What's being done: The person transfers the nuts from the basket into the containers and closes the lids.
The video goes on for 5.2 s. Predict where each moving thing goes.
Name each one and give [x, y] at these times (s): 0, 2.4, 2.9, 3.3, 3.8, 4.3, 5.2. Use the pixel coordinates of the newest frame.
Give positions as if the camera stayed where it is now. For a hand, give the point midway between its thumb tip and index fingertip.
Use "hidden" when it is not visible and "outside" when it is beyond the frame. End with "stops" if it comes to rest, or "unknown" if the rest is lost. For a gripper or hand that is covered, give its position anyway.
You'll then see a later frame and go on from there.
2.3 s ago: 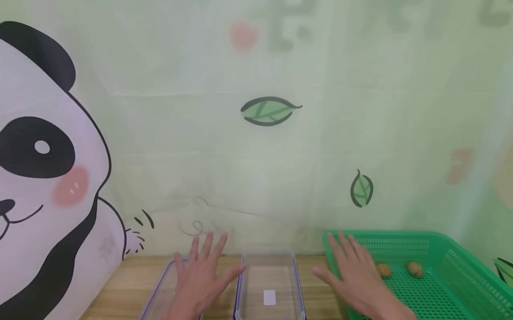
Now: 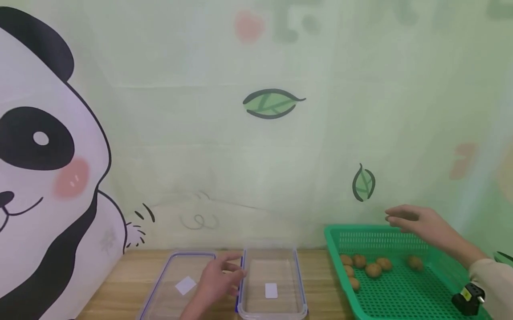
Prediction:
brown walnut: [414, 263] [416, 264] [416, 262] [407, 240] [390, 219] [367, 213] [319, 235]
right hand: [374, 211] [397, 252] [397, 247] [390, 229] [376, 210] [358, 207] [313, 229]

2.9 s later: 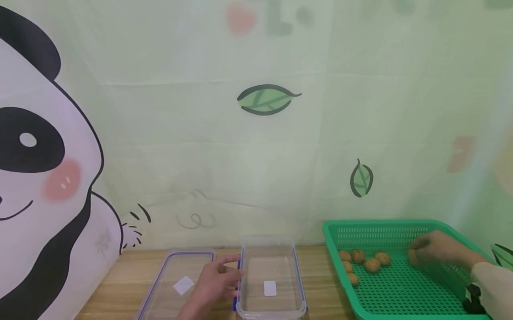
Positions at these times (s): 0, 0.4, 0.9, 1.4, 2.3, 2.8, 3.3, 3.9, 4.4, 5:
brown walnut: [414, 257] [405, 236] [388, 215] [364, 210] [315, 233] [297, 245] [286, 254] [271, 267] [265, 277] [261, 285]
right hand: [395, 242] [388, 225] [373, 206] [356, 203] [310, 227] [293, 238] [281, 244] [267, 255] [261, 266] [256, 273]

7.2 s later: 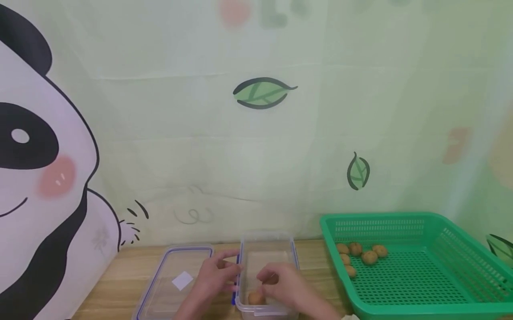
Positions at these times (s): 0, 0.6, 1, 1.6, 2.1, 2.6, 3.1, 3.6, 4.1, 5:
right hand: [254, 276] [260, 253] [280, 235] [319, 200] [338, 190] [347, 196] [352, 204] [356, 216] [360, 226] [365, 241]

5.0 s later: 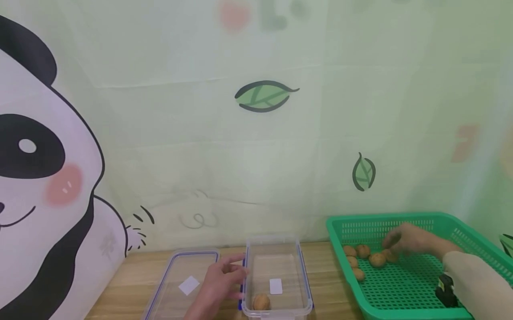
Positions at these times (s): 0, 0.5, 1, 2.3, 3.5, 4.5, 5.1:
brown walnut: [390, 255] [390, 256] [376, 231] [322, 211] [286, 251] [276, 291] [277, 298]
right hand: [373, 243] [372, 242] [361, 223] [317, 206] [283, 240] [268, 279] [268, 288]

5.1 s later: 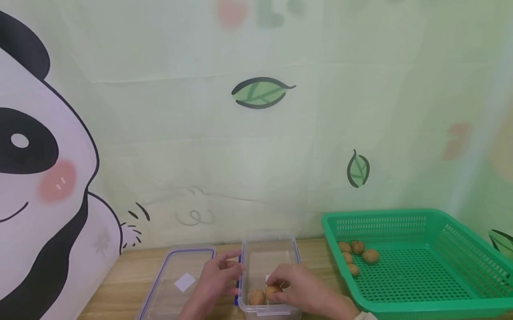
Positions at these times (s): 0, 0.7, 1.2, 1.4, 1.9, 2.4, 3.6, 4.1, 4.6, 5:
right hand: [264, 284] [264, 285] [264, 286] [265, 287] [265, 286] [265, 282] [284, 243] [302, 227] [326, 205] [342, 199]

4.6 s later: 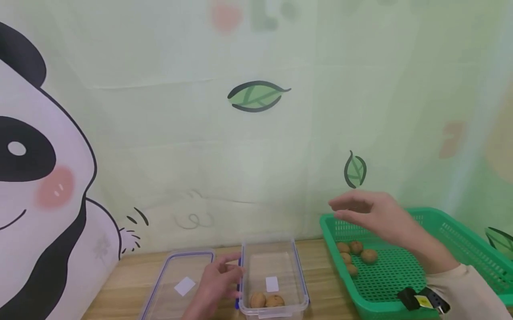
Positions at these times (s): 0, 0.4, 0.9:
right hand: [324, 206] [339, 200] unknown

